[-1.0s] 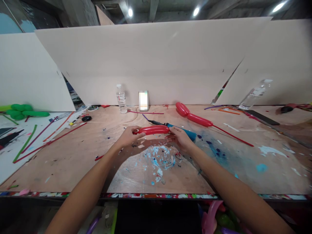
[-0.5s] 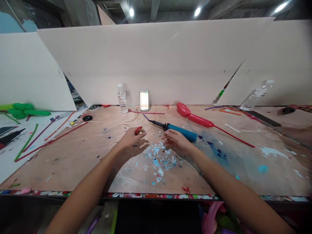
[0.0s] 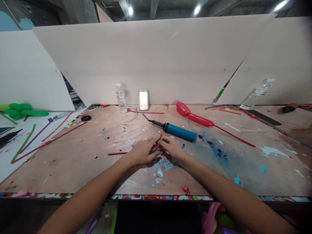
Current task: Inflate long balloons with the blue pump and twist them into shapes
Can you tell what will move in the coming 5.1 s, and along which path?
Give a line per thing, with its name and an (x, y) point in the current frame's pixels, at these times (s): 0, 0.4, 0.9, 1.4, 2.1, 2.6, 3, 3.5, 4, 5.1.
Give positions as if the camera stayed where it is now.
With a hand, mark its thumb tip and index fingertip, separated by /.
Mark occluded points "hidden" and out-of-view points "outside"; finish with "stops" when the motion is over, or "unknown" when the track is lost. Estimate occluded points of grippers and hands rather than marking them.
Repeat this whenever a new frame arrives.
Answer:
long red balloon: (156, 149) (153, 151) (148, 151) (144, 149) (137, 148) (138, 148) (138, 148) (138, 148) (138, 148) (143, 130)
blue hand pump with black nozzle: (175, 131) (175, 131) (175, 131) (173, 134) (172, 134) (172, 134) (171, 134) (172, 134) (171, 135) (152, 139)
left hand: (160, 152)/(163, 137) (160, 142)/(164, 141) (154, 136)/(154, 138) (143, 130)/(143, 131) (143, 127)/(143, 131) (144, 128)/(144, 131) (144, 129)/(144, 131) (144, 130)/(144, 132) (144, 131)/(144, 131) (147, 94)/(141, 97)
right hand: (156, 142)/(159, 145) (157, 153)/(158, 157) (157, 149)/(156, 150) (168, 139)/(174, 130) (169, 139)/(168, 130) (168, 139)/(168, 131) (168, 139)/(167, 131) (168, 139)/(167, 131) (168, 140)/(167, 132) (147, 135)/(146, 129)

